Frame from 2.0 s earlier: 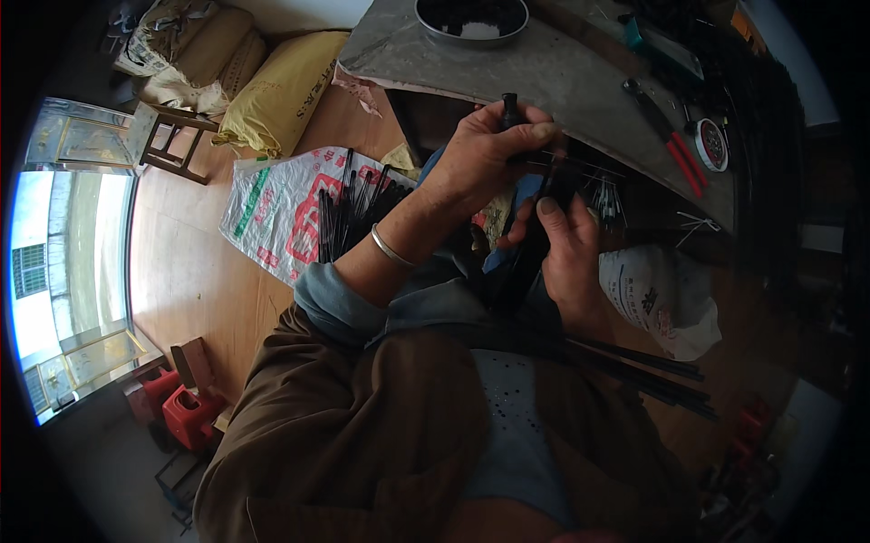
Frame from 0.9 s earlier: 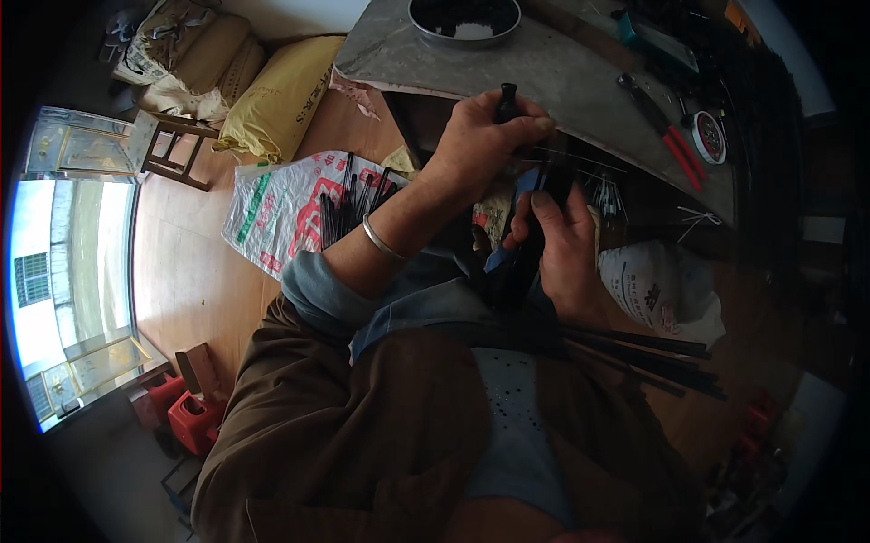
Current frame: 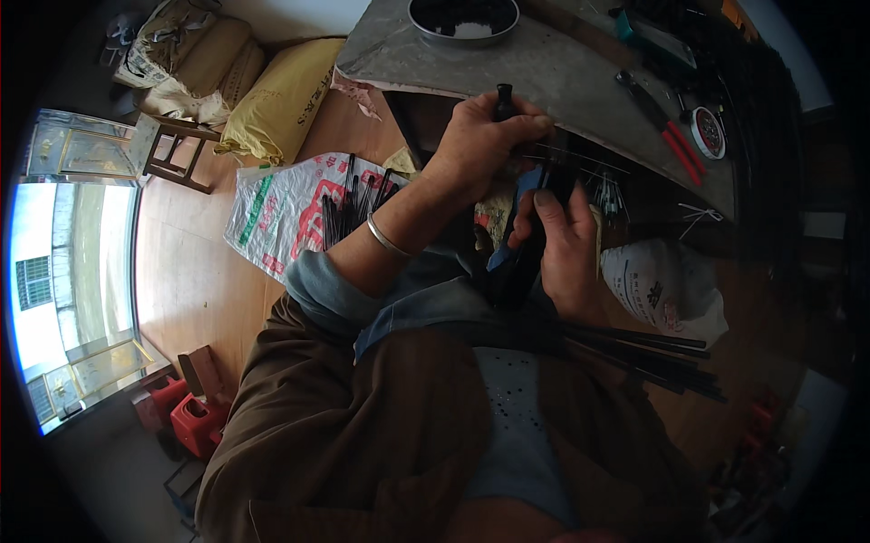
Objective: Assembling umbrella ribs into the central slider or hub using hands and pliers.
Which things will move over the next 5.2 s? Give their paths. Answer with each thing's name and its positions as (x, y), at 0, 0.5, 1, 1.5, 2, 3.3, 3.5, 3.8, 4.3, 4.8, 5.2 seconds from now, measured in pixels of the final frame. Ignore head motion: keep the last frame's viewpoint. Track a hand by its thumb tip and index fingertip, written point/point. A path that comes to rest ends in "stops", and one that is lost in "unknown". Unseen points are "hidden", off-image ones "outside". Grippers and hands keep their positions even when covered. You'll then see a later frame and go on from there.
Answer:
black plastic umbrella slider: (504, 106) (506, 105) (496, 111) (498, 151) (503, 152) (508, 157) (508, 157) (511, 161) (508, 161) (515, 167) (516, 164)
thin metal wire: (574, 156) (574, 157) (579, 161) (582, 164) (583, 164) (570, 166) (572, 168) (567, 172) (567, 167) (563, 176) (571, 177)
left hand: (540, 119)/(539, 119) (544, 120)/(542, 117) (537, 120)/(540, 124) (538, 174)/(538, 154) (545, 172)/(541, 155) (542, 169)/(546, 158) (540, 170)/(543, 158) (538, 172)/(542, 161) (536, 166)/(542, 162) (547, 180)/(545, 170) (538, 172)/(541, 162)
right hand: (543, 191)/(529, 176) (541, 193)/(529, 181) (544, 194)/(531, 186) (545, 195)/(530, 189) (546, 193)/(536, 189) (544, 200)/(529, 208) (541, 203)/(528, 206) (537, 204)/(526, 211) (538, 200)/(525, 208) (541, 209)/(525, 214) (544, 210)/(524, 219)

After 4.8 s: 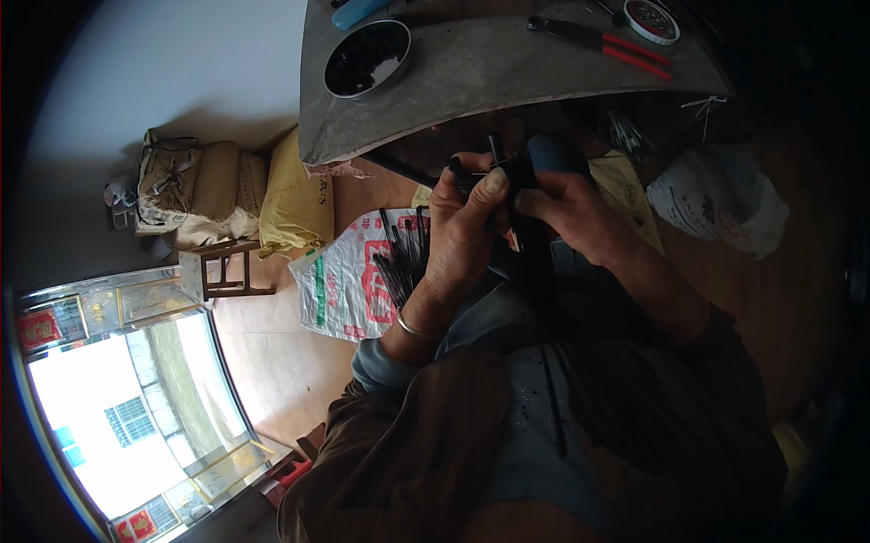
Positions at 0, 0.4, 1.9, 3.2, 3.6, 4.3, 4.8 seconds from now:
black plastic umbrella slider: (464, 176) (464, 173) (421, 129) (493, 102) (494, 105) (487, 111) (493, 113)
left hand: (496, 172)/(494, 162) (486, 169)/(489, 157) (422, 119)/(437, 94) (500, 114)/(518, 96) (491, 108)/(518, 97) (483, 112)/(507, 102) (496, 138)/(496, 120)
right hand: (514, 198)/(507, 208) (514, 198)/(508, 213) (518, 182)/(505, 153) (506, 181)/(501, 170) (510, 181)/(503, 165) stops

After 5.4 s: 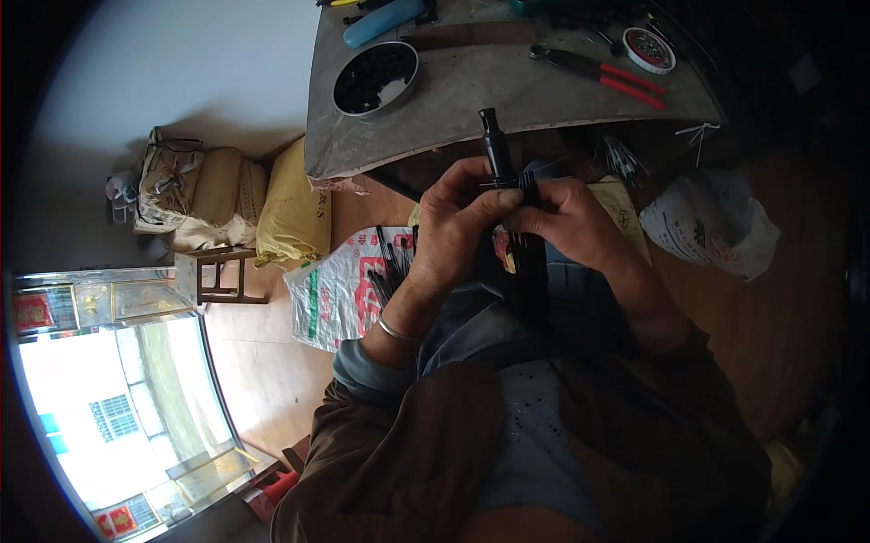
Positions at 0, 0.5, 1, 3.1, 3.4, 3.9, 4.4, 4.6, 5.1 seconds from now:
bundle of black umbrella ribs: (530, 269) (535, 273) (532, 268) (530, 271) (533, 276) (530, 273) (529, 240) (516, 232) (513, 227)
black plastic umbrella slider: (496, 147) (508, 150) (497, 141) (496, 145) (504, 150) (506, 146) (537, 118) (522, 104) (504, 104)
left hand: (510, 196)/(505, 169) (514, 203)/(517, 173) (504, 186)/(506, 160) (499, 191)/(503, 165) (512, 199)/(511, 170) (513, 194)/(514, 170) (570, 282)/(554, 200) (513, 139)/(502, 124) (514, 142)/(508, 128)
right hand: (508, 218)/(507, 210) (516, 225)/(517, 227) (506, 212)/(514, 216) (516, 205)/(498, 205) (524, 206)/(492, 200) (524, 204)/(499, 199) (537, 161)/(526, 158) (521, 148)/(513, 133) (508, 159)/(514, 134)

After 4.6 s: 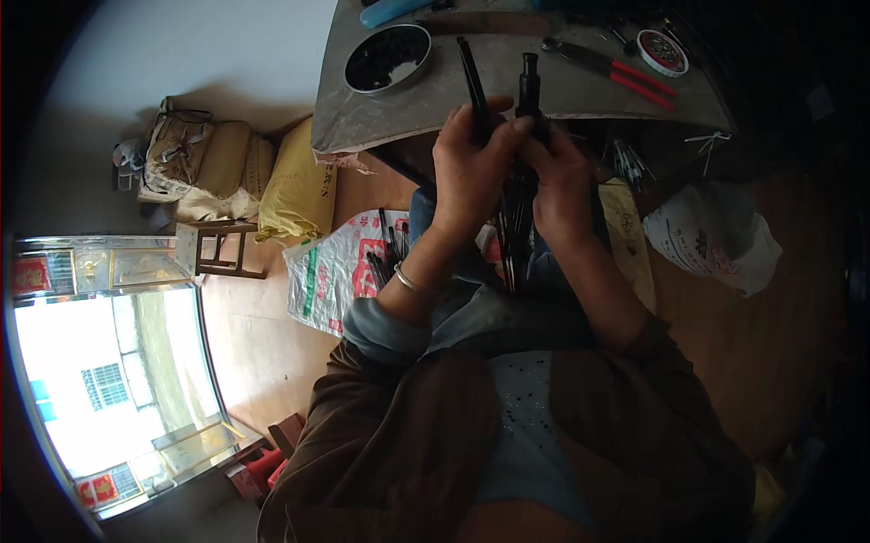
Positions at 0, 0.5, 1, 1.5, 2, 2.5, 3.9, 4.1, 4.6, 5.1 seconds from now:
black plastic umbrella slider: (529, 92) (510, 91) (506, 97) (490, 100) (496, 100) (498, 102) (496, 108) (497, 109) (507, 113) (508, 115)
left hand: (517, 125)/(507, 110) (517, 128)/(514, 115) (512, 138)/(506, 119) (492, 138)/(487, 120) (500, 141)/(491, 121) (502, 148)/(492, 125) (493, 150)/(491, 130) (493, 151)/(493, 132) (502, 158)/(500, 135) (515, 161)/(510, 141)
right hand: (524, 134)/(518, 120) (511, 145)/(519, 122) (515, 156)/(512, 164) (502, 160)/(497, 169) (504, 162)/(510, 174) (503, 166)/(514, 181) (506, 174)/(504, 181) (509, 174)/(504, 180) (506, 173)/(514, 189) (511, 171)/(523, 192)

